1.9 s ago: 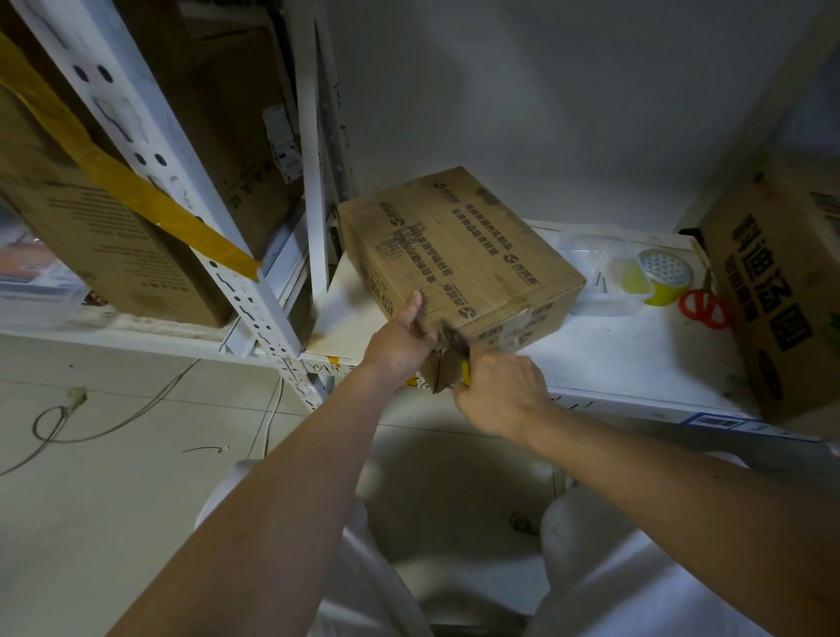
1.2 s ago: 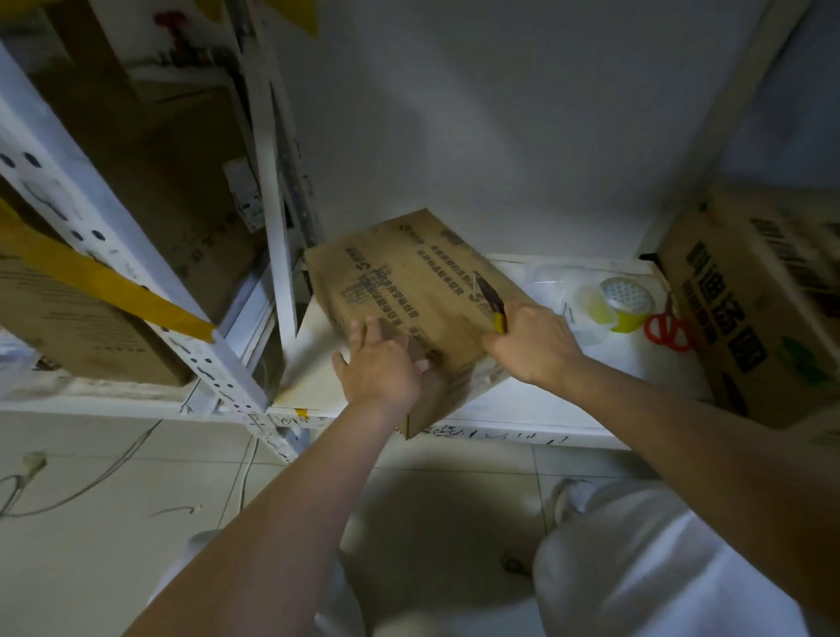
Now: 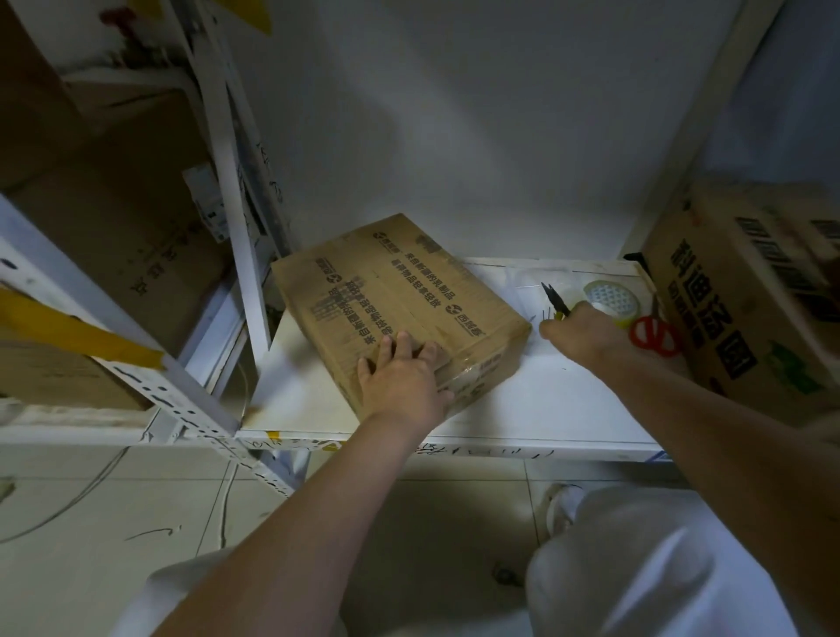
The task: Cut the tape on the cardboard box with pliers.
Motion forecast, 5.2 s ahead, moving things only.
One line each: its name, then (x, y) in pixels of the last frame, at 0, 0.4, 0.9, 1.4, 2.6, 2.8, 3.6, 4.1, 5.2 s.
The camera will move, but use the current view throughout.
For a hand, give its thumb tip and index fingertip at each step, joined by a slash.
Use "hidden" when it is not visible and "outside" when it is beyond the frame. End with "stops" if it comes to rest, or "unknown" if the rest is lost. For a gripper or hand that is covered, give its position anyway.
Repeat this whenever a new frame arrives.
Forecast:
brown cardboard box with white shipping label: (400, 315) (401, 319) (401, 318) (378, 305) (384, 315) (432, 326) (410, 350) (405, 335) (406, 334)
yellow-handled pliers: (560, 309) (564, 399) (563, 454) (563, 454) (563, 454) (563, 454) (563, 454) (563, 454) (592, 411)
left hand: (453, 383)/(431, 334) (440, 383)/(424, 344) (435, 378)/(402, 341) (399, 373)/(343, 364) (319, 302)/(337, 311) (315, 337)/(357, 346) (282, 385)/(295, 385) (335, 380)/(321, 351) (498, 398)/(473, 336)
right hand: (545, 324)/(569, 325) (556, 405)/(582, 391) (539, 326)/(537, 343) (490, 284)/(486, 282) (412, 280)/(391, 256) (405, 326)/(370, 289) (449, 401)/(465, 339) (489, 403)/(502, 332) (586, 429)/(597, 406)

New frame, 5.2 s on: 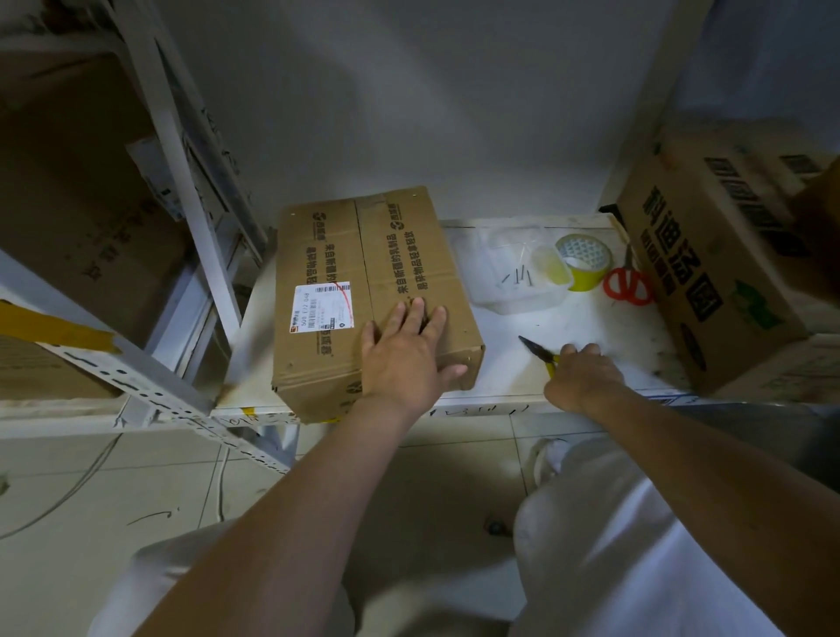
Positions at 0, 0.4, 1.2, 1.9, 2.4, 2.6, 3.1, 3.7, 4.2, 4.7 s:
yellow-handled pliers: (550, 359) (543, 341) (474, 372) (440, 372) (470, 393) (473, 391) (474, 394) (463, 384) (501, 271) (524, 258)
small metal nail: hidden hidden (468, 335) (467, 335) (467, 333) (466, 331) (468, 332) (469, 327) (497, 247) (519, 260)
left hand: (466, 357)/(439, 297) (475, 360)/(439, 298) (456, 351)/(438, 298) (452, 351)/(439, 299) (459, 354)/(438, 298) (458, 355)/(439, 297) (457, 356)/(439, 297) (449, 358)/(440, 299) (472, 351)/(441, 297) (469, 337)/(437, 304)
right hand: (559, 382)/(570, 359) (535, 336)/(549, 350) (508, 353)/(520, 347) (492, 368)/(504, 371) (485, 382)/(504, 381) (481, 385)/(496, 391) (494, 382)/(511, 366) (482, 370)/(504, 368) (511, 291)/(529, 294) (536, 292)/(553, 286)

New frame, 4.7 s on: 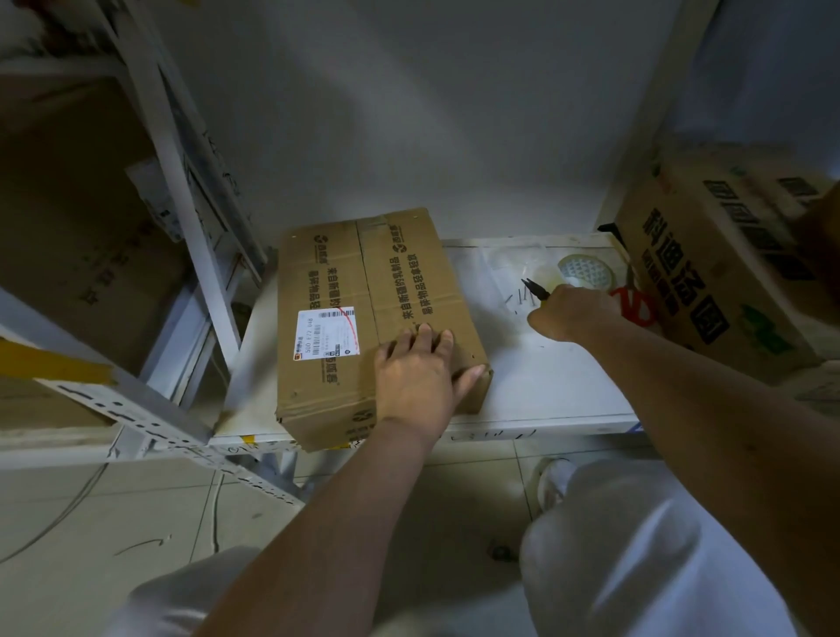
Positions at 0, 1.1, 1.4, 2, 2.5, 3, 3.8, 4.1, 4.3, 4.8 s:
brown cardboard box with white shipping label: (374, 323) (389, 333) (387, 336) (361, 358) (332, 357) (348, 341) stops
yellow-handled pliers: (542, 294) (483, 320) (465, 341) (415, 347) (432, 311) (504, 351) (482, 381) (476, 381) (474, 379) (479, 385)
small metal nail: hidden (347, 408) (347, 408) (347, 408) (347, 408) (388, 396) (459, 375) stops
left hand: (477, 363)/(442, 328) (319, 387)/(335, 414) (324, 399)/(336, 420) (328, 418)/(348, 428) (395, 414)/(411, 417) (425, 371)/(418, 329) (453, 415)/(440, 338) stops
right hand: (542, 315)/(558, 308) (473, 351)/(483, 335) (457, 370)/(473, 346) (414, 371)/(405, 346) (424, 333)/(413, 307) (496, 370)/(515, 354) (489, 417)/(500, 400) (480, 417)/(491, 407) (479, 410)/(490, 404) (482, 420)/(496, 411)

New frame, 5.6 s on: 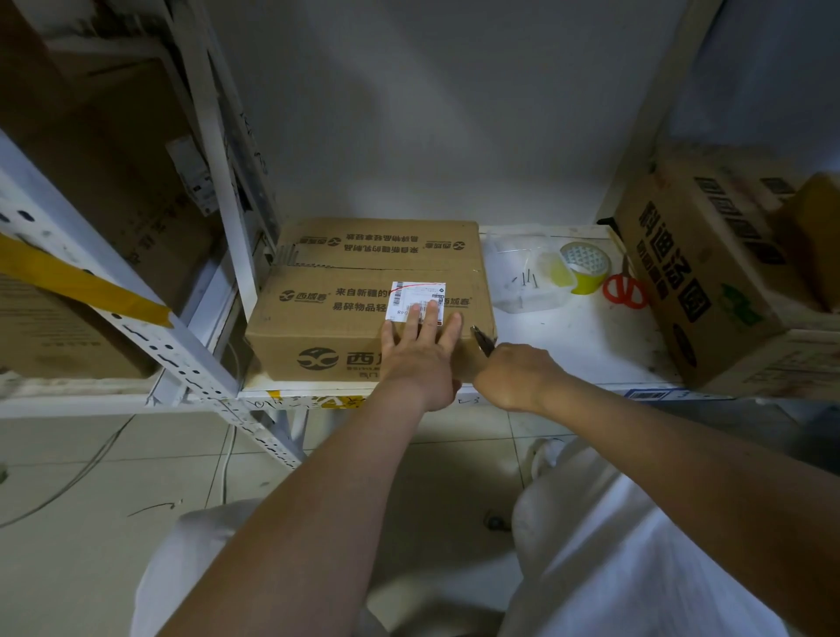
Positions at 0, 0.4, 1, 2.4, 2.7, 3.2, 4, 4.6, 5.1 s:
brown cardboard box with white shipping label: (374, 299) (373, 300) (374, 299) (375, 293) (374, 296) (374, 301) (364, 295) (349, 291) (359, 288)
yellow-handled pliers: (487, 345) (488, 339) (492, 350) (548, 273) (519, 267) (469, 310) (460, 272) (411, 299) (405, 307)
small metal nail: (474, 330) (473, 328) (474, 325) (535, 259) hidden hidden hidden hidden hidden
left hand: (449, 376)/(455, 305) (452, 374)/(457, 306) (446, 376)/(456, 306) (467, 358)/(464, 302) (465, 358)/(461, 305) (274, 323)/(252, 326) (285, 357)/(283, 369) (287, 366)/(291, 363) (282, 290)/(249, 269)
right hand: (483, 374)/(491, 374) (490, 369)/(497, 365) (482, 371)/(498, 370) (539, 293)/(555, 295) (507, 286)/(521, 296) (463, 334)/(478, 326) (452, 296)/(446, 285) (401, 323)/(394, 298) (407, 333)/(402, 321)

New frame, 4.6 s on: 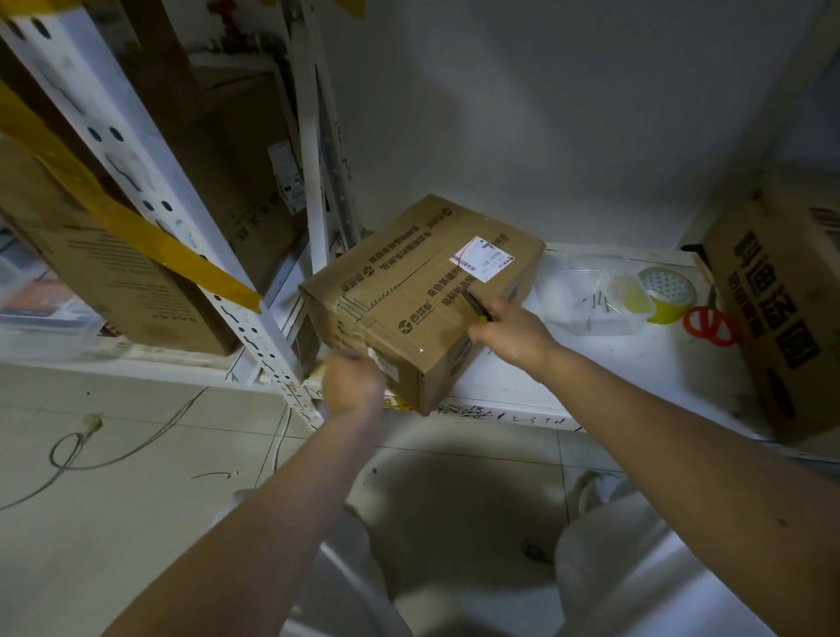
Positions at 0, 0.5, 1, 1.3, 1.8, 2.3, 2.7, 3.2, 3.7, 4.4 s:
brown cardboard box with white shipping label: (420, 296) (429, 294) (427, 292) (427, 298) (458, 313) (456, 302) stops
yellow-handled pliers: (480, 310) (473, 318) (480, 314) (502, 292) (544, 276) (580, 346) (568, 353) (563, 351) (567, 363) (567, 355)
small metal nail: (421, 349) (421, 349) (421, 349) hidden hidden hidden (549, 336) (548, 335) (548, 334) (546, 329)
left hand: (354, 361)/(357, 358) (356, 289)/(328, 266) (340, 262)/(320, 275) (339, 269)/(323, 283) (400, 304)/(372, 324) (506, 352)/(506, 312) (494, 358)/(506, 312) (503, 354)/(507, 313) (506, 357)/(507, 315) (506, 361)/(508, 316)
right hand: (468, 333)/(462, 307) (473, 343)/(468, 331) (474, 340)/(466, 327) (493, 321)/(486, 298) (532, 294)/(547, 309) (578, 372)/(599, 357) (574, 378)/(587, 358) (569, 376)/(576, 367) (556, 385)/(574, 388) (561, 377)/(582, 372)

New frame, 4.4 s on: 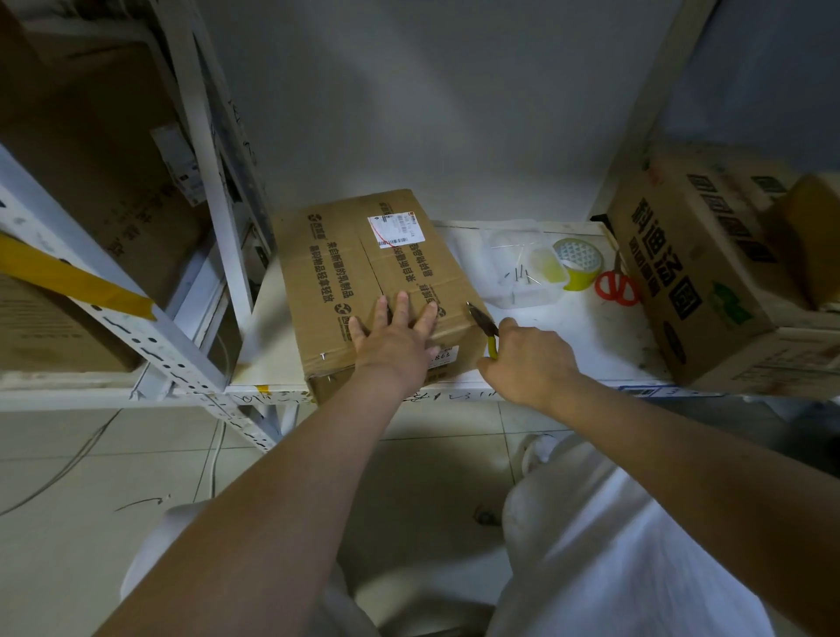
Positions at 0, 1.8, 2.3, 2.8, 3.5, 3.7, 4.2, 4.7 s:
yellow-handled pliers: (490, 330) (468, 286) (463, 275) (410, 351) (388, 369) (392, 373) (393, 373) (381, 281)
small metal nail: (322, 356) (322, 356) (322, 356) (322, 356) (335, 381) (337, 379) (341, 370) (338, 269)
left hand: (434, 342)/(432, 297) (292, 304)/(292, 310) (340, 352)/(334, 366) (359, 352)/(336, 310) (359, 355)/(339, 321) (364, 358)/(336, 315) (367, 362)/(338, 317) (368, 366)/(341, 324)
right hand: (486, 352)/(505, 344) (456, 310)/(468, 302) (455, 300)/(457, 285) (412, 377)/(430, 359) (402, 393)/(409, 377) (397, 397)/(409, 377) (395, 397)/(405, 375) (369, 308)/(380, 301)

